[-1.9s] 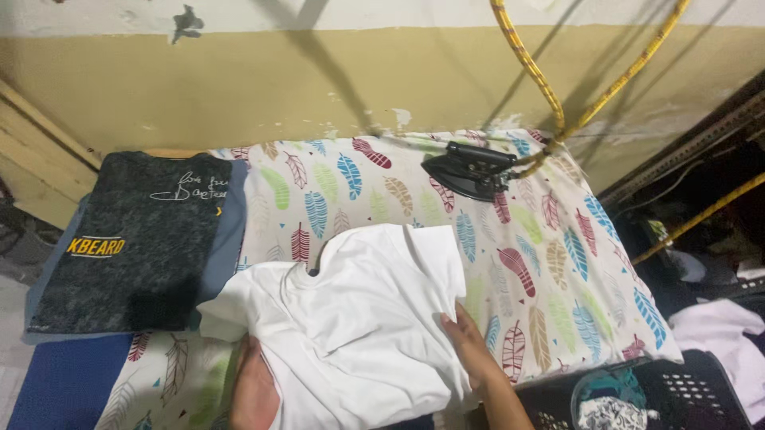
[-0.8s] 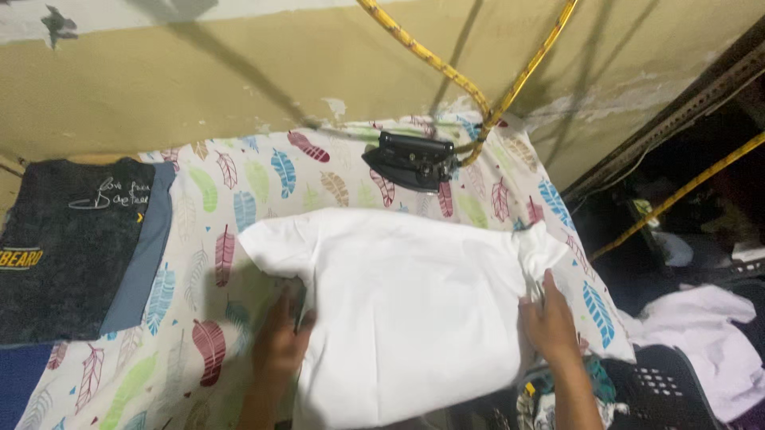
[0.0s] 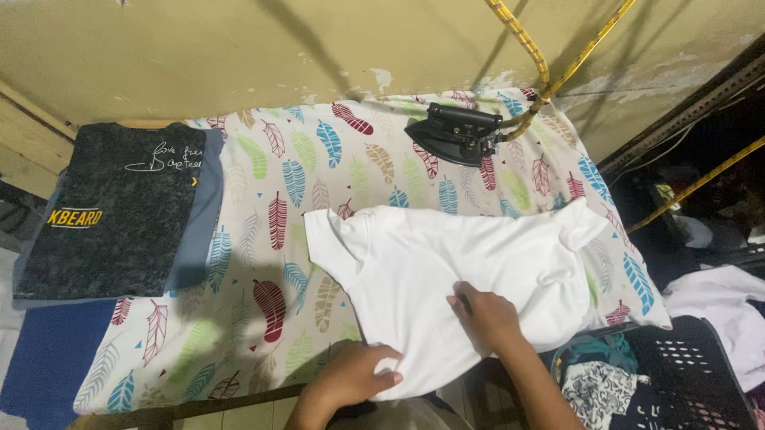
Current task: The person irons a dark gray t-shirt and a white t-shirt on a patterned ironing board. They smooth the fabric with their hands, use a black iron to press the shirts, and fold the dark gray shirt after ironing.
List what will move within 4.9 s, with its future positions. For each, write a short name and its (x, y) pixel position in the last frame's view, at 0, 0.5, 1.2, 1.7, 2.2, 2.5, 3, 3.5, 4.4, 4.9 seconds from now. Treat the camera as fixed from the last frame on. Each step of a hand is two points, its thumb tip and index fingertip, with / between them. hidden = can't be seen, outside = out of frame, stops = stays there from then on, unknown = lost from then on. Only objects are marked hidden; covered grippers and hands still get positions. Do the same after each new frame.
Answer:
white t-shirt: (448, 293) (451, 312) (465, 301) (451, 299) (467, 297) stops
black iron: (454, 134) (454, 134) (454, 134) (454, 134) (454, 134) (454, 134) (451, 139) (415, 152) (374, 204) (369, 201)
left hand: (396, 376)/(396, 354) (325, 270)/(311, 240) (327, 272)/(318, 243) (340, 216)/(333, 190) (372, 220)/(366, 194) (366, 229)/(353, 197) (361, 226)/(353, 199) (352, 227)/(341, 191) (340, 264)/(338, 254) (333, 263)/(332, 256)
right hand: (450, 298)/(457, 291) (414, 253)/(423, 247) (393, 226)/(400, 221) (408, 169)/(416, 158) (380, 211)/(382, 186) (380, 211)/(383, 179) (439, 122)/(463, 120) (411, 133)/(430, 127) (354, 203)/(372, 183) (348, 198)/(365, 179)

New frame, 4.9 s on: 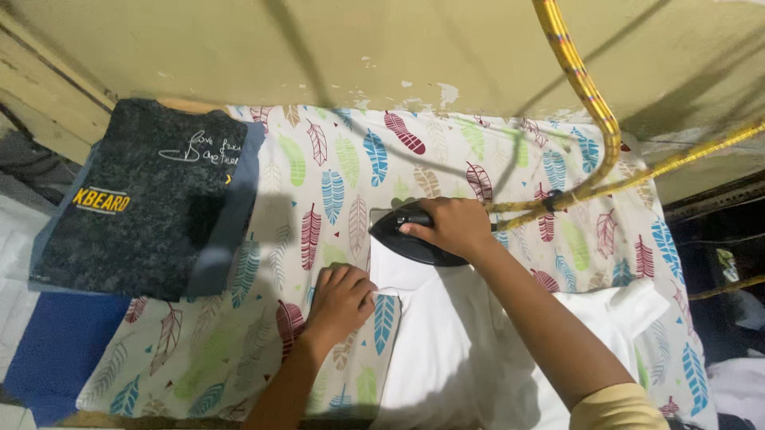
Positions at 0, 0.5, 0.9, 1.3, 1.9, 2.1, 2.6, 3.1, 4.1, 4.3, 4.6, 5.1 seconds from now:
black iron: (422, 234) (428, 250) (424, 242) (427, 292) (437, 222) (433, 229) (430, 272) (422, 218) (431, 239) (445, 196) (456, 165) (511, 157)
left hand: (371, 297)/(371, 289) (375, 299)/(369, 299) (365, 292)/(362, 290) (374, 287)/(370, 282) (390, 305)/(391, 287) (380, 299)/(379, 288) (378, 292)/(372, 289) (385, 297)/(369, 297) (368, 279)/(366, 271) (371, 278)/(368, 274) (398, 257)/(394, 253) (457, 251)/(453, 224)
right hand: (402, 232)/(423, 210) (407, 249)/(432, 229) (406, 250)/(422, 224) (423, 329)/(432, 283) (413, 209)/(442, 198) (411, 228)/(434, 205) (415, 291)/(432, 253) (398, 209)/(427, 194) (410, 245)/(430, 218) (426, 190)/(445, 170) (437, 157)/(457, 141) (497, 151)/(515, 134)

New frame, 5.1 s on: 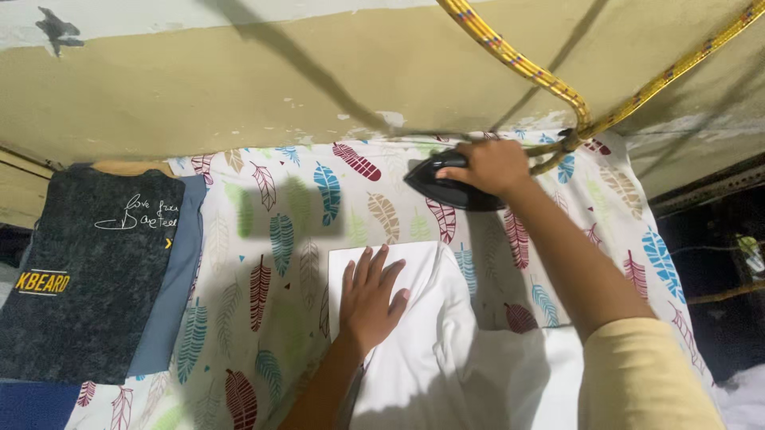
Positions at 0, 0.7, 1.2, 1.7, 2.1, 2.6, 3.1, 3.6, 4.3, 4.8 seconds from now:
white t-shirt: (478, 370) (475, 375) (467, 370) (423, 303) (323, 259) (342, 262) (372, 287) (375, 293) (309, 197) (350, 251)
black iron: (458, 180) (498, 174) stops
left hand: (404, 292)/(399, 262) (401, 290)/(395, 260) (388, 281)/(377, 273) (177, 301)/(203, 297) (125, 404)/(146, 389) (168, 378)/(184, 381) (166, 400)/(165, 377) (206, 347)/(212, 344) outside (228, 402)/(211, 393)
right hand: (438, 178)/(459, 155) (590, 357)/(602, 349) (578, 423)/(582, 423) (527, 224)/(537, 225) (391, 290)/(405, 259) (487, 371)/(507, 360) (609, 400)/(622, 390) (537, 354)/(538, 334) outside (559, 342)/(557, 336)

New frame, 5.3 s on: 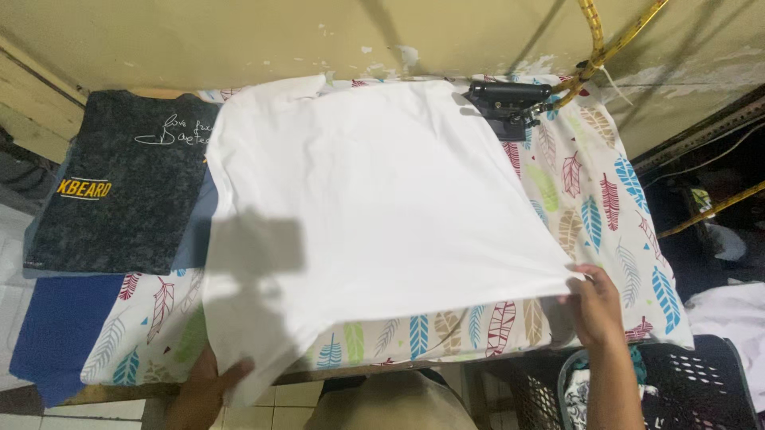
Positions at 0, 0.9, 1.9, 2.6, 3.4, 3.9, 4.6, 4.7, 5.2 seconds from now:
white t-shirt: (371, 215) (383, 239) (380, 251) (379, 251) (375, 243) stops
black iron: (504, 107) (504, 107) (504, 107) (504, 107) (504, 107) (504, 107) (513, 120) (516, 121) (553, 120)
left hand: (250, 359)/(233, 336) (280, 351)/(258, 343) (206, 219)/(200, 222) (185, 174)/(182, 167) (314, 307)/(315, 270) (330, 277)/(326, 259) (392, 214)/(380, 187) stops
right hand: (573, 284)/(573, 272) (563, 322)/(572, 308) (232, 352)/(227, 330) (168, 335)/(161, 321) (456, 296)/(474, 270) (522, 293)/(532, 279) (467, 99)/(480, 84) (477, 104)/(483, 94) (525, 95)/(534, 90)

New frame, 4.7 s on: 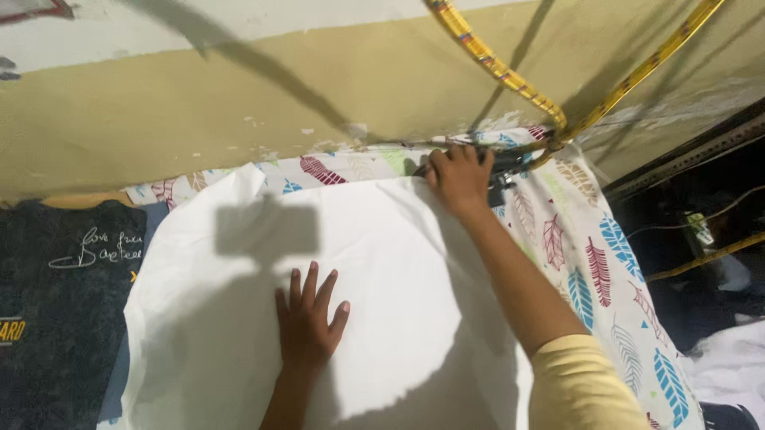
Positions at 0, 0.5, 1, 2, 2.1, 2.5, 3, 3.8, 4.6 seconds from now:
white t-shirt: (335, 311) (335, 311) (341, 308) (338, 299) (340, 295) (339, 291) (333, 284) (336, 301) (343, 312)
black iron: (476, 174) (516, 171) stops
left hand: (345, 303)/(330, 272) (343, 303)/(329, 276) (223, 201)/(198, 189) (271, 211)/(267, 197) (291, 206)/(291, 189) (290, 189)/(285, 188) (345, 224)/(334, 200) (304, 393)/(284, 353) outside
right hand: (429, 168)/(435, 156) (481, 153)/(490, 145) (430, 197)/(437, 194) (415, 198)/(414, 185) (417, 189)/(419, 178) (429, 176)/(435, 171) (422, 182)/(436, 159) (466, 310)/(478, 268) (525, 401)/(556, 392)

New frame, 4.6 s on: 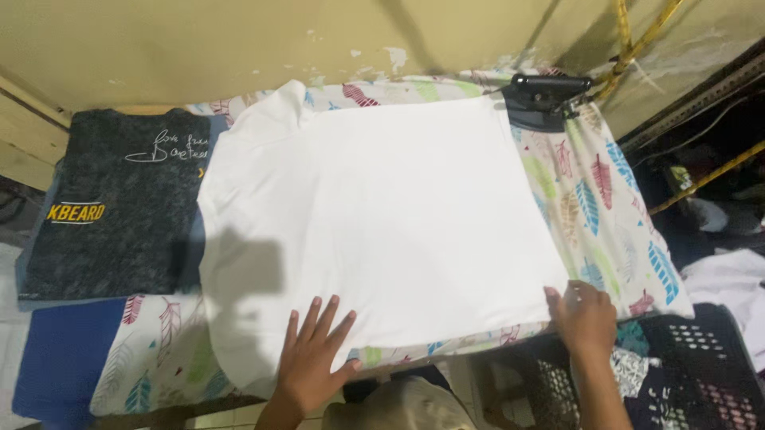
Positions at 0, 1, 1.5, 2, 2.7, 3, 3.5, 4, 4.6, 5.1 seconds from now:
black iron: (544, 100) (544, 100) (544, 100) (544, 100) (547, 116) (517, 121) (444, 135) (482, 121) (486, 143) (427, 174)
left hand: (356, 361)/(351, 311) (377, 309)/(373, 275) (368, 278)/(365, 261) (382, 168)/(371, 145) (384, 163)/(373, 136) (383, 161)/(373, 136) (379, 164)/(366, 138) (381, 166)/(371, 142) (509, 264)/(515, 230) (515, 273)/(518, 252)
right hand: (549, 292)/(575, 286) (423, 274)/(434, 242) (430, 278)/(436, 249) (490, 178)/(498, 155) (537, 87)/(560, 82) (507, 96)/(528, 88) (422, 124)/(447, 117) (464, 93)/(490, 98) (473, 142)/(484, 126) (410, 180)/(425, 161)

